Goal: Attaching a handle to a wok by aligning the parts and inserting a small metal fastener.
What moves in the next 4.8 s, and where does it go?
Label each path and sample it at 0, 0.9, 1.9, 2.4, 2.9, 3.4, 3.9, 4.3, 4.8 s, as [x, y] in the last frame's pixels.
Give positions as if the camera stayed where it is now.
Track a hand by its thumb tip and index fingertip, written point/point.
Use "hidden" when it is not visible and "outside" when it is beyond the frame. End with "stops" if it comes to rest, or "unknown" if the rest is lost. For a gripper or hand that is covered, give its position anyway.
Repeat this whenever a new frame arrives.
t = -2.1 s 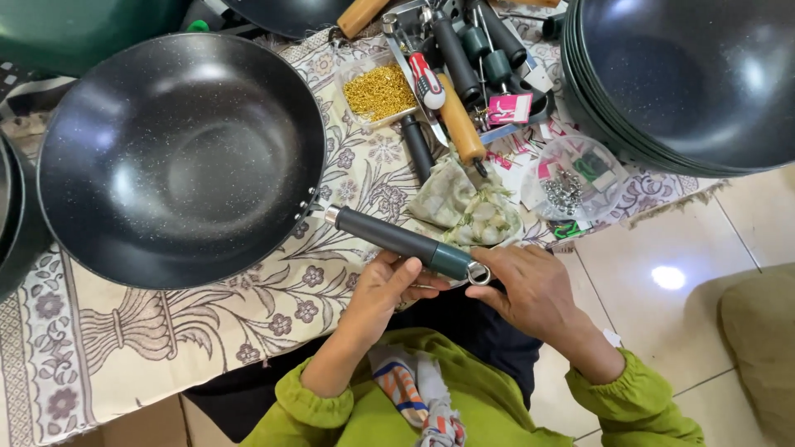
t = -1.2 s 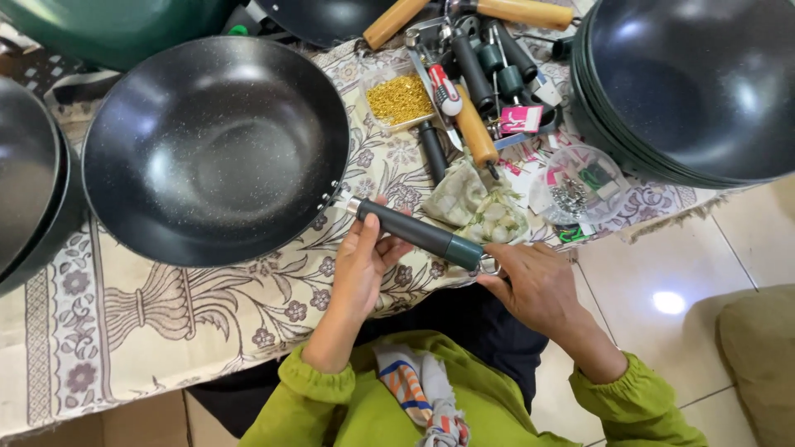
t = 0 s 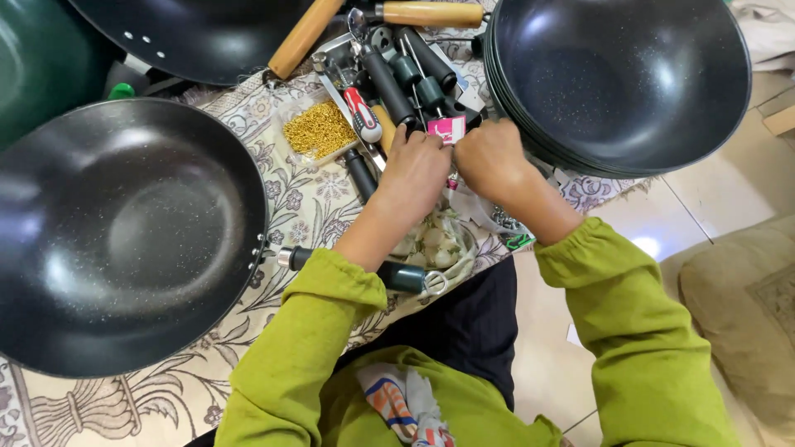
clear round plastic tub of screws: [507, 211] [507, 211] [517, 198] [522, 192] [541, 205] [547, 217] [515, 192] [522, 193] [502, 209]
left hand: [440, 162]/[446, 157] [433, 171]/[433, 173] [441, 172]/[434, 173] [441, 183]/[432, 177] [442, 185]/[435, 176] [431, 170]/[431, 182] [441, 180]/[435, 173] [441, 171]/[434, 171] [444, 158]/[437, 170]
right hand: [472, 153]/[472, 161] [464, 158]/[462, 166] [448, 176]/[462, 173] [489, 242]/[496, 219] [550, 242]/[556, 244] [584, 254]/[566, 256] [541, 224]/[535, 228] [540, 221]/[541, 226] [469, 171]/[474, 158]

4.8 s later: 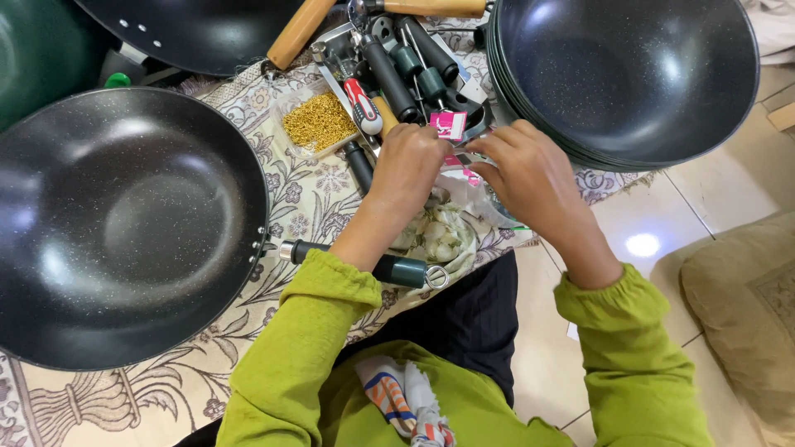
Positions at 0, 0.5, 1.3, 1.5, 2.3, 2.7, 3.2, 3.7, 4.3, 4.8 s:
black and green paper tag: hidden [459, 149] [448, 120] [434, 116] [339, 157] [355, 178] [362, 192] [347, 203] [359, 207] [301, 203]
white paper tag: hidden hidden [465, 143] [463, 146] [454, 151] [454, 162] [453, 181] [441, 168] stops
left hand: [444, 151]/[437, 163] [449, 163]/[446, 156] [431, 130]/[436, 122] [417, 119]/[417, 113] [318, 167]/[320, 165] [333, 189]/[333, 184] [312, 213]/[329, 179] [339, 218]/[337, 195] [342, 212]/[343, 198] [281, 198]/[284, 191]
right hand: [470, 164]/[475, 151] [474, 147]/[478, 146] [478, 131]/[471, 134] [472, 134]/[465, 134] [458, 148]/[452, 144] [406, 176]/[400, 163] [383, 197]/[387, 206] [361, 224]/[370, 229] [370, 224]/[377, 211] [467, 103]/[472, 105]

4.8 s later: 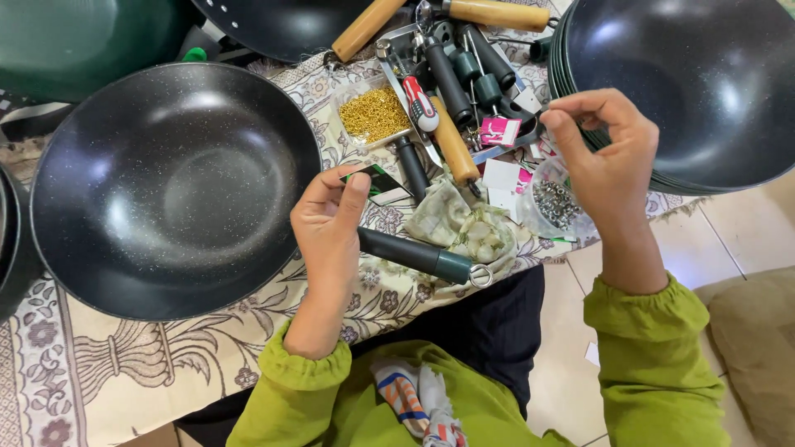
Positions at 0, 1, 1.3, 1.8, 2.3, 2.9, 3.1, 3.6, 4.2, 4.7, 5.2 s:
black and green paper tag: [376, 186] [285, 115] [283, 117] [294, 121] [300, 125] [295, 124] [296, 124] [299, 127] [330, 152] [356, 102] [361, 97]
left hand: [361, 179]/[361, 174] [264, 113]/[268, 104] [265, 113]/[267, 103] [277, 118]/[281, 108] [280, 122]/[281, 110] [277, 120]/[284, 112] [277, 121]/[284, 113] [281, 122]/[288, 115] [328, 118]/[334, 103] [370, 87]/[373, 87] [355, 65]/[359, 56]
right hand: [548, 108]/[553, 111] [378, 93]/[386, 105] [375, 90]/[376, 92] [373, 104]/[375, 102] [360, 77]/[359, 78] [358, 47]/[360, 52] [355, 56]/[356, 62] [361, 65]/[361, 71] [351, 48]/[353, 53] [361, 57]/[360, 58] [376, 92]/[367, 88]

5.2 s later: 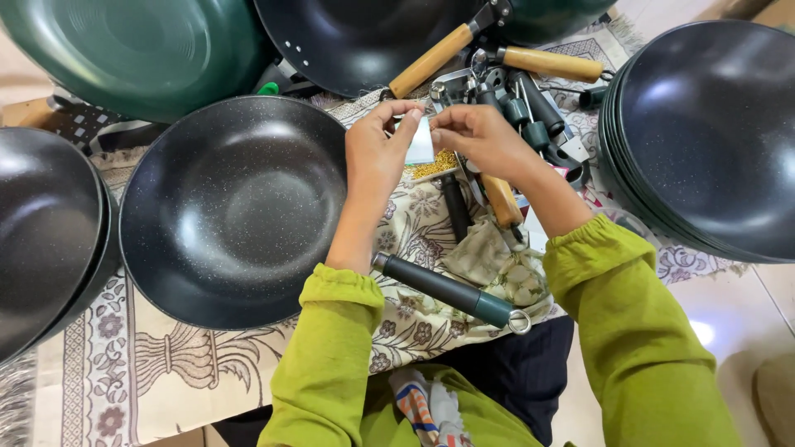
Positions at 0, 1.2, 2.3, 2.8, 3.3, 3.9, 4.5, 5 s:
black and green paper tag: [419, 142] [418, 156] [424, 167] [421, 164] [422, 162] [418, 159] stops
short gold ball chain: [422, 119] [425, 122] [435, 129] [435, 124] [431, 127] [428, 123] stops
left hand: [417, 114]/[421, 106] [428, 128]/[427, 119] [435, 140]/[435, 131] [428, 136]/[430, 133] [429, 132]/[431, 129] [422, 127]/[426, 126] stops
right hand: [432, 137]/[424, 132] [431, 122]/[429, 115] [432, 112]/[437, 122] [441, 105]/[446, 117] [433, 129]/[430, 123] [433, 123]/[434, 123] stops

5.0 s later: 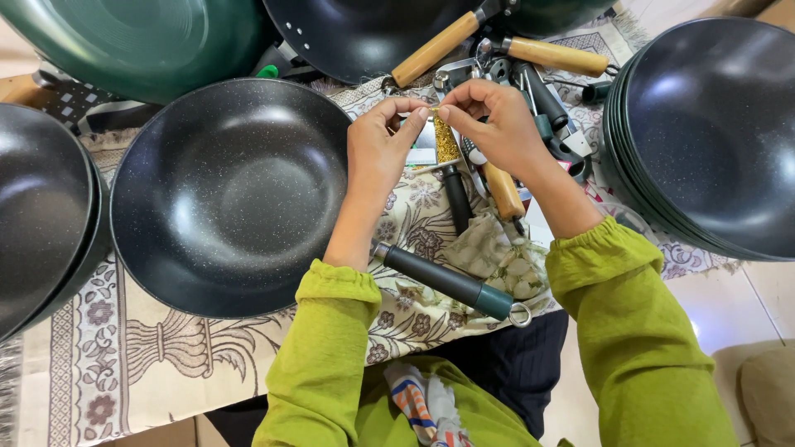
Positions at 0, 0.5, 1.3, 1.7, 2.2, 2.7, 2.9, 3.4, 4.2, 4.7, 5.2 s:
black and green paper tag: [422, 145] [425, 149] [426, 149] [428, 145] [427, 143] [426, 144] [426, 145] [425, 147] [429, 153] [422, 149] [396, 142]
left hand: [425, 111]/[428, 112] [432, 115]/[432, 117] [429, 115]/[428, 123] [429, 109]/[432, 114] [430, 107]/[431, 110] [431, 108]/[433, 111] [431, 109]/[433, 110] [428, 111]/[431, 110] [438, 119]/[438, 106] [423, 119]/[428, 115] [388, 106]/[396, 100]
right hand: [440, 109]/[442, 112] [443, 108]/[447, 112] [442, 108]/[448, 118] [442, 106]/[445, 112] [445, 105]/[447, 111] [448, 103]/[445, 118] [448, 103]/[445, 116] [449, 104]/[450, 115] [454, 103]/[451, 115] [444, 110]/[445, 118] [428, 117]/[424, 121]

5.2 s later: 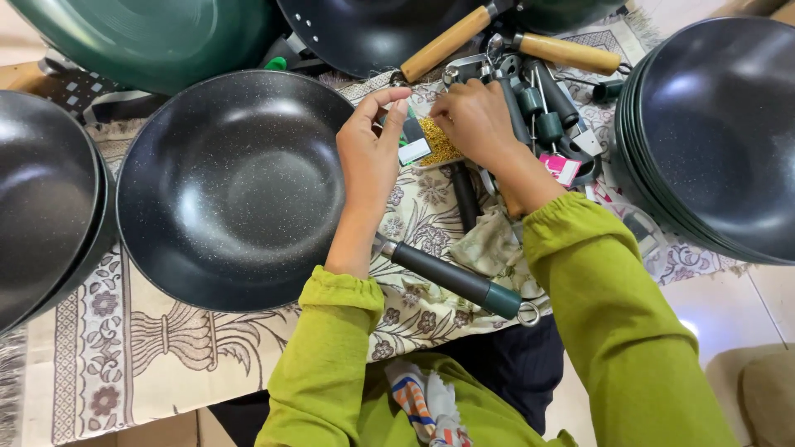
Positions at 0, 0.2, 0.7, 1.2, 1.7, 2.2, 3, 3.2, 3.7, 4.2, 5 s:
black and green paper tag: [410, 139] [409, 137] [411, 138] [424, 149] [436, 179] [444, 230] [397, 367] [384, 373] [386, 377] [385, 374] [360, 356]
short gold ball chain: hidden hidden hidden [451, 111] [458, 132] [470, 169] [395, 324] [375, 331] [372, 333] [378, 334] [389, 331]
left hand: [402, 102]/[411, 96] [400, 99]/[407, 93] [403, 100]/[410, 94] [429, 114]/[431, 101] [448, 147]/[448, 141] [460, 187]/[465, 178] [404, 325]/[411, 317] [389, 333]/[396, 323] [391, 345]/[394, 336] [384, 339]/[391, 330] [354, 323]/[363, 315]
right hand: [439, 114]/[435, 118] [444, 118]/[448, 122] [446, 113]/[446, 114] [458, 100]/[454, 107] [461, 113]/[458, 118] [474, 151]/[467, 148] [408, 322]/[399, 312] [405, 352]/[392, 333] [395, 344]/[387, 340] [392, 347]/[395, 343] [426, 344]/[431, 339]

